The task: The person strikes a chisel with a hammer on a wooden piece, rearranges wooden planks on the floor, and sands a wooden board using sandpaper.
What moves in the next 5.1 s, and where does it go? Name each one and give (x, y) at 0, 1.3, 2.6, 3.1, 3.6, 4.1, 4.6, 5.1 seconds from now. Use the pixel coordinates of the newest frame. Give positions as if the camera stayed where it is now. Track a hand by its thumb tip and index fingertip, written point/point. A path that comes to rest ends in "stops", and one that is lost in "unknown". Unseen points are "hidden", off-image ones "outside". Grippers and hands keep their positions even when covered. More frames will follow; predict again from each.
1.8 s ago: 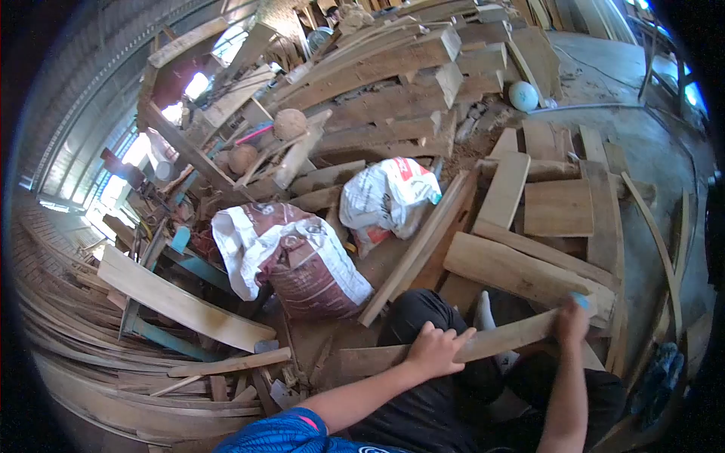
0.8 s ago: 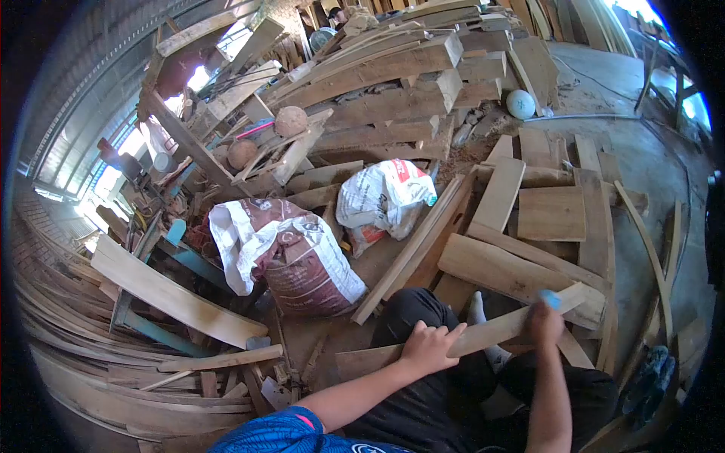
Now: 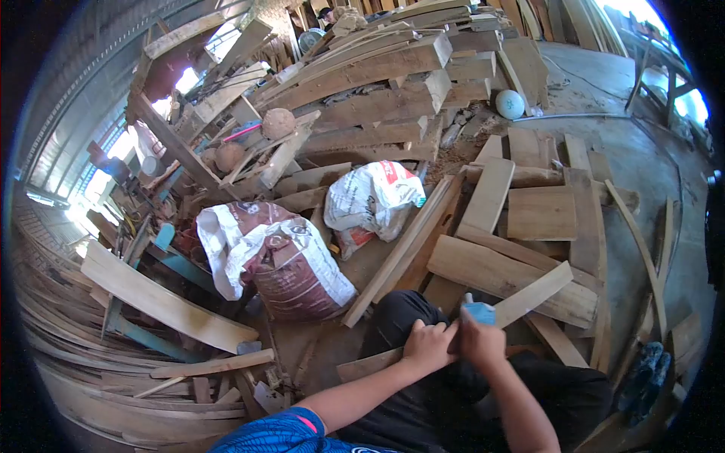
long narrow curved wooden slat: (455, 337) (467, 341) (491, 315) (493, 314) (493, 314) (484, 318) (481, 318) (488, 315)
blue sandpaper piece: (479, 313) (516, 308) (438, 331) (436, 334) (462, 319) (520, 302) (507, 299) (452, 324)
left hand: (458, 352)/(460, 319) (438, 365)/(439, 334) (412, 371)/(417, 333) (411, 357)/(413, 335) (403, 349)/(402, 322) (403, 349)/(405, 328) (405, 350)/(406, 326) (403, 348)/(400, 319)
right hand: (473, 326)/(470, 310) (501, 319)/(505, 304) (431, 350)/(424, 329) (433, 353)/(428, 330) (452, 341)/(451, 319) (500, 315)/(501, 297) (494, 314)/(498, 297) (446, 342)/(445, 318)

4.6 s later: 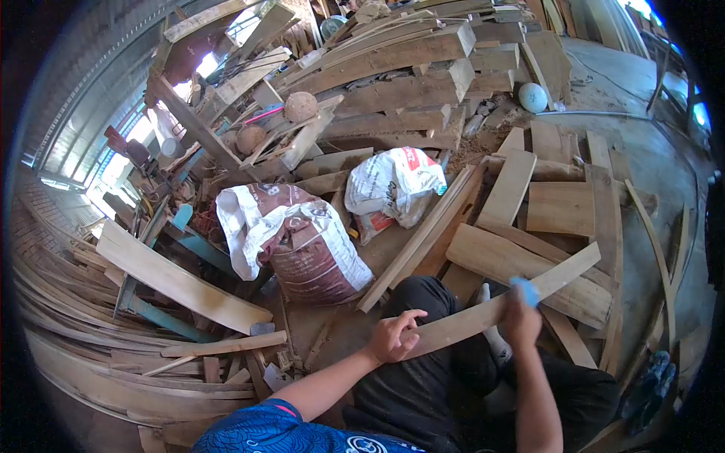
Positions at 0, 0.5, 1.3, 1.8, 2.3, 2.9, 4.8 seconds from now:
long narrow curved wooden slat: (498, 308) (505, 305) (511, 293) (521, 285) (515, 296) (515, 294) hidden
blue sandpaper piece: (524, 291) (468, 312) (485, 299) (507, 288) (560, 273) (552, 278) hidden
left hand: (420, 335)/(423, 311) (419, 334)/(417, 305) (394, 304)/(403, 289) (393, 307)/(405, 290) (392, 308)/(405, 297) (407, 314)/(415, 311) unknown
right hand: (511, 306)/(515, 289) (461, 331)/(461, 306) (471, 321)/(476, 296) (483, 305)/(487, 296) (541, 285)/(543, 281) (537, 282)/(543, 269) unknown

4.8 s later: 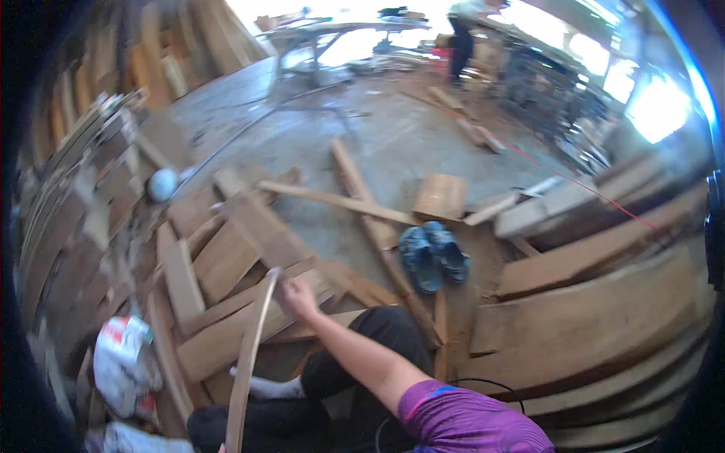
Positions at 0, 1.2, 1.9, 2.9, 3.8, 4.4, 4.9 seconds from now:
long narrow curved wooden slat: hidden (255, 391) (234, 382) (239, 390) (241, 377) (138, 277) (286, 294)
blue sandpaper piece: hidden (264, 258) (237, 343) (234, 355) (233, 423) (246, 283) (315, 276)

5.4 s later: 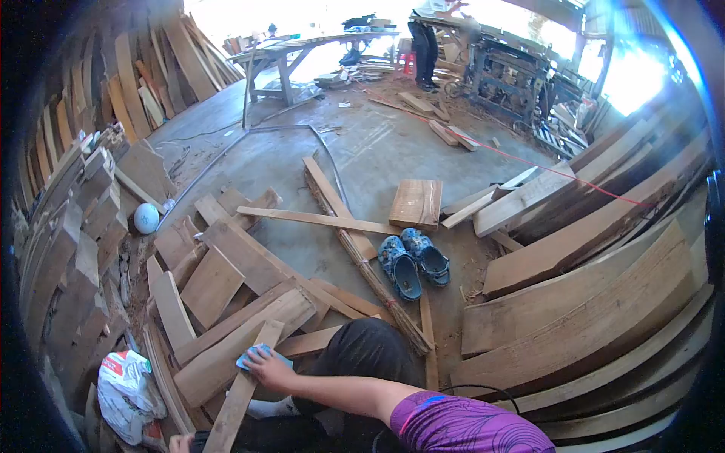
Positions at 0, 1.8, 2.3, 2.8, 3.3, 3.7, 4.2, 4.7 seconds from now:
long narrow curved wooden slat: (234, 408) (220, 435) (231, 428) (230, 428) (238, 419) hidden hidden hidden
blue sandpaper piece: (261, 359) (262, 336) (248, 364) (240, 373) (249, 355) hidden hidden hidden
left hand: (214, 452)/(197, 435) (245, 413)/(218, 395) unknown
right hand: (253, 371)/(244, 358) (259, 350)/(253, 343) (257, 375)/(241, 367) (253, 381)/(236, 376) (256, 359)/(248, 352) stops

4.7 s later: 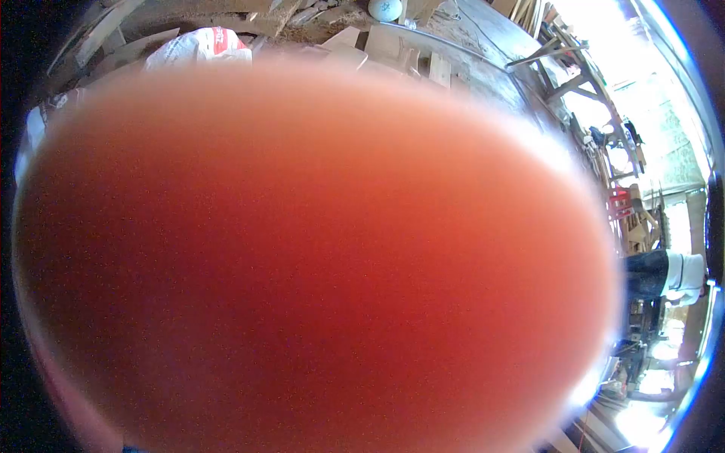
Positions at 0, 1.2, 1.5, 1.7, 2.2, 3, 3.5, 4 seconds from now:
long narrow curved wooden slat: hidden hidden hidden hidden hidden (249, 223) (275, 219) (315, 202)
blue sandpaper piece: hidden hidden hidden hidden hidden (368, 205) (342, 206) (350, 208)
left hand: (109, 171)/(160, 223) (76, 270)/(116, 301) (109, 218)/(146, 257) (172, 260)/(187, 288) (275, 226)/(257, 248) (426, 410)/(478, 320) (263, 241)/(274, 205) (314, 223)/(324, 194)
right hand: (365, 208)/(366, 196) (345, 181)/(350, 171) (356, 196)/(359, 182) (358, 215)/(361, 199) (348, 218)/(352, 198) (358, 218)/(359, 199) (339, 227)/(334, 206) (355, 231)/(343, 210)

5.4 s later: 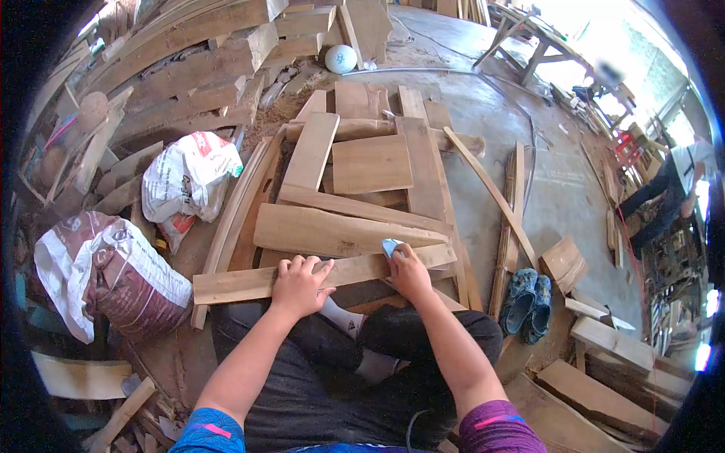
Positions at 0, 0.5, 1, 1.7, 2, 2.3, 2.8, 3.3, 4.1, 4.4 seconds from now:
long narrow curved wooden slat: (331, 274) (347, 273) (346, 273) (348, 273) (349, 273) (338, 275) (335, 276) (341, 276) (330, 270) (326, 269)
blue sandpaper piece: (392, 248) (432, 245) (451, 249) (413, 249) (417, 251) (434, 246) (401, 251) (395, 256) (392, 247) (390, 252)
right hand: (391, 260)/(393, 261) (428, 254)/(426, 252) (443, 253)/(442, 253) (411, 265)/(410, 257) (407, 264)/(406, 252) (426, 251)/(426, 241) (394, 268)/(392, 262) (393, 269)/(390, 261) (390, 271)/(390, 262) (384, 265)/(382, 257)

